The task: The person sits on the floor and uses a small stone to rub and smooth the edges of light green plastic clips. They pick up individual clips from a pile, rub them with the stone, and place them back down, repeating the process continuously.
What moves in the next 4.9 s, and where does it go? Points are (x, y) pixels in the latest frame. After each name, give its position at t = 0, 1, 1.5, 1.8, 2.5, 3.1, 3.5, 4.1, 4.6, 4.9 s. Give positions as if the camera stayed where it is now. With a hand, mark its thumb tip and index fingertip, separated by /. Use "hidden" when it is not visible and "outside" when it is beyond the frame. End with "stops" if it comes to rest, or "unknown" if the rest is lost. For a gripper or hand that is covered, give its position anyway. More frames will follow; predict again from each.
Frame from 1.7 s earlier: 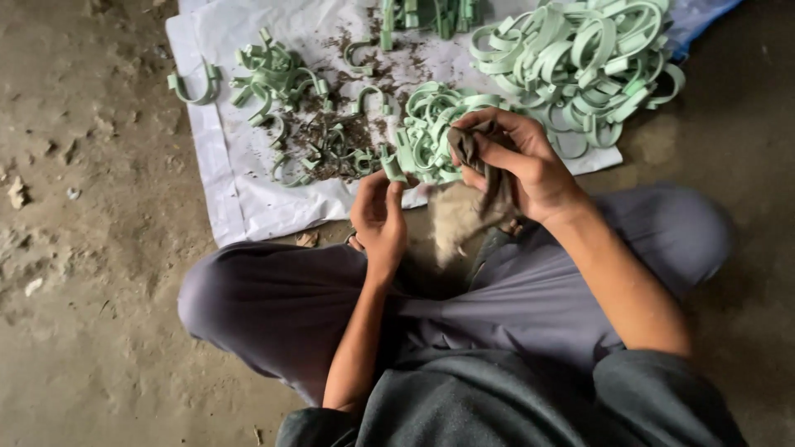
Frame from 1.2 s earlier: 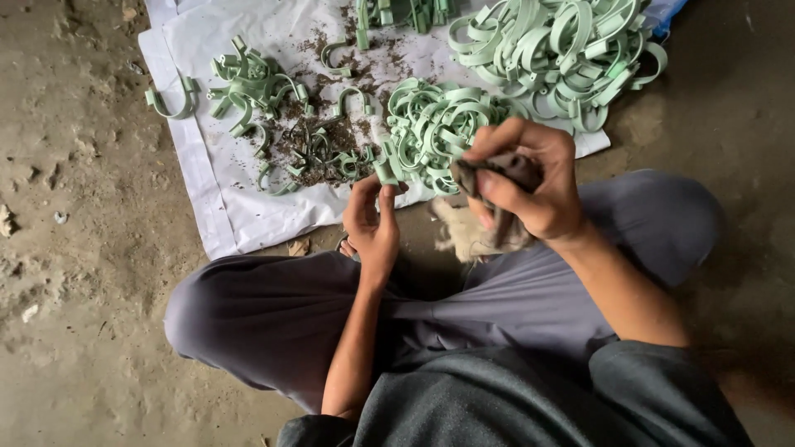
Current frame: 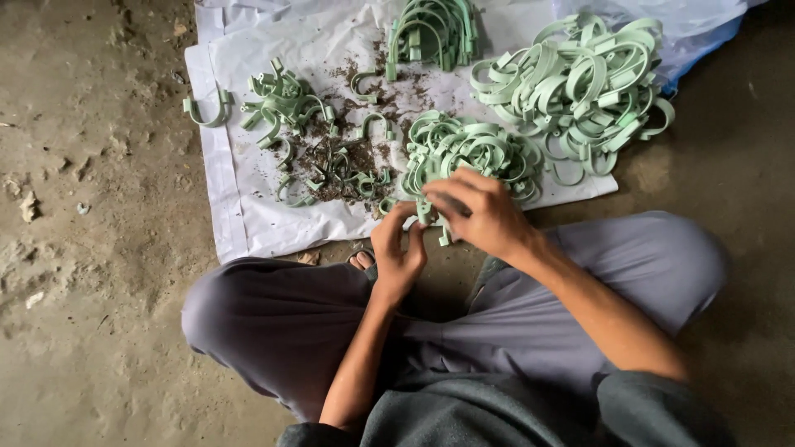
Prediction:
dirty brown rag: (452, 211) (465, 201) (473, 215) (481, 206) (464, 190) (456, 207) (470, 190) (463, 197) (471, 187) (463, 207)
light green plastic clip: hidden hidden hidden hidden (434, 189) (421, 190) (430, 190) (398, 173) (404, 177) (367, 163)
left hand: (420, 214)/(428, 214) (405, 207)/(413, 207) (392, 198)/(366, 176) (430, 205)/(439, 192) (423, 211)/(434, 218) (418, 208)/(433, 211) (427, 209)/(440, 218) (395, 192)/(413, 199) (393, 200)/(412, 207) (365, 197)/(375, 200)
right hand: (430, 196)/(422, 192) (456, 165)/(452, 135) (449, 167)/(451, 159) (452, 176)/(453, 164) (453, 161)/(449, 156) (442, 176)/(439, 173) (446, 163)/(445, 160) (455, 157)/(453, 150) (462, 148)/(467, 144) (441, 192)/(438, 174)

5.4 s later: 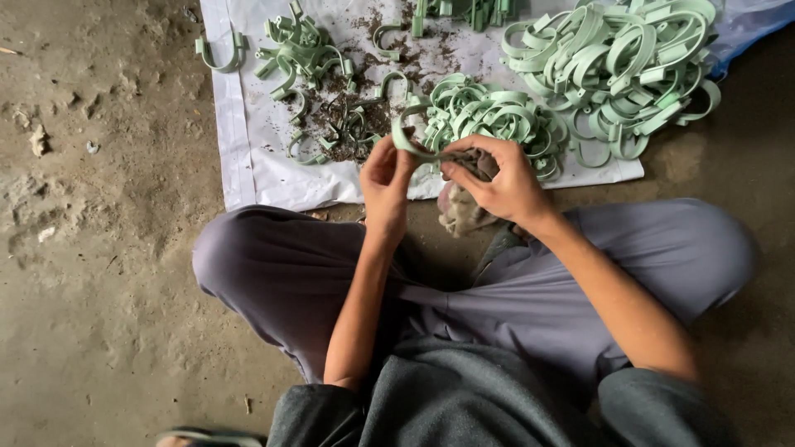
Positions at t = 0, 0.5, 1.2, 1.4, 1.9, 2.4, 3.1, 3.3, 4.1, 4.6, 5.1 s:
dirty brown rag: (466, 191) (459, 186) (469, 182) (484, 174) (485, 184) (485, 202) (470, 177) (459, 177) (467, 182) (466, 171) (473, 155)
light green plastic clip: (404, 134) (410, 123) (441, 132) (458, 146) (464, 144) (469, 142) (446, 134) (433, 144) (436, 157) (433, 146) (452, 131)
left hand: (408, 147)/(412, 129) (431, 156)/(425, 137) (451, 173)/(446, 158) (463, 182)/(458, 164) (453, 179)/(457, 152) (467, 185)/(456, 171) (449, 167)/(454, 179) (433, 156)/(442, 170) (449, 181)/(450, 192) (448, 167)/(449, 180) (457, 175)/(440, 154)
right hand: (447, 166)/(444, 157) (439, 158)/(442, 148) (450, 164)/(453, 166) (475, 131)/(472, 131) (474, 150)/(470, 119) (464, 135)/(470, 156) (447, 151)/(452, 142) (445, 159)/(438, 139) (450, 155)/(456, 151) (444, 148)/(449, 144) (460, 120)/(469, 116)

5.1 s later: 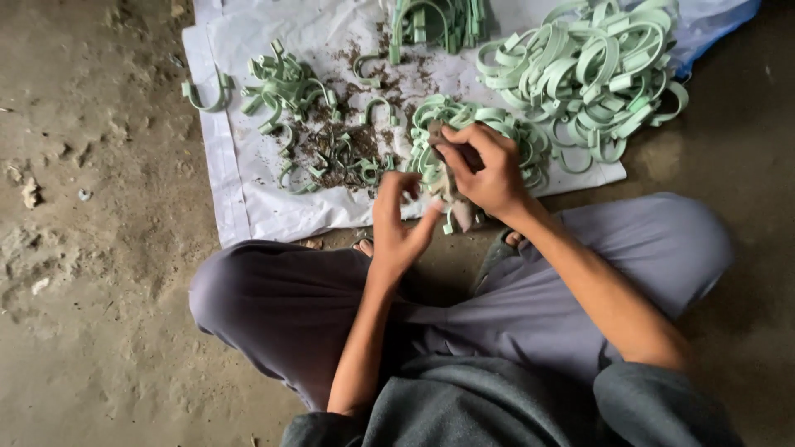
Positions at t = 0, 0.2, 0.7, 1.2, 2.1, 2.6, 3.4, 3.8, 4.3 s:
dirty brown rag: (455, 176) (450, 185) (456, 187) (483, 164) (463, 208) (451, 203) (407, 160) (398, 165) (401, 182)
light green plastic clip: (432, 155) (432, 172) (438, 185) (424, 172) (424, 131) (440, 118) (464, 130) (420, 146) (407, 161)
left hand: (440, 197)/(422, 178) (431, 192)/(431, 179) (440, 198)/(433, 202) (425, 190)/(423, 186) (400, 183)/(404, 204) (435, 186)/(445, 179) (411, 184)/(406, 168) (431, 194)/(412, 182) (409, 197)/(403, 182)
right hand: (439, 144)/(446, 140) (431, 162)/(432, 155) (443, 164)/(445, 168) (484, 125)/(473, 112) (449, 164)/(434, 160) (450, 164)/(442, 163) (449, 168)/(460, 169) (448, 184)/(424, 181) (454, 190)/(424, 201)

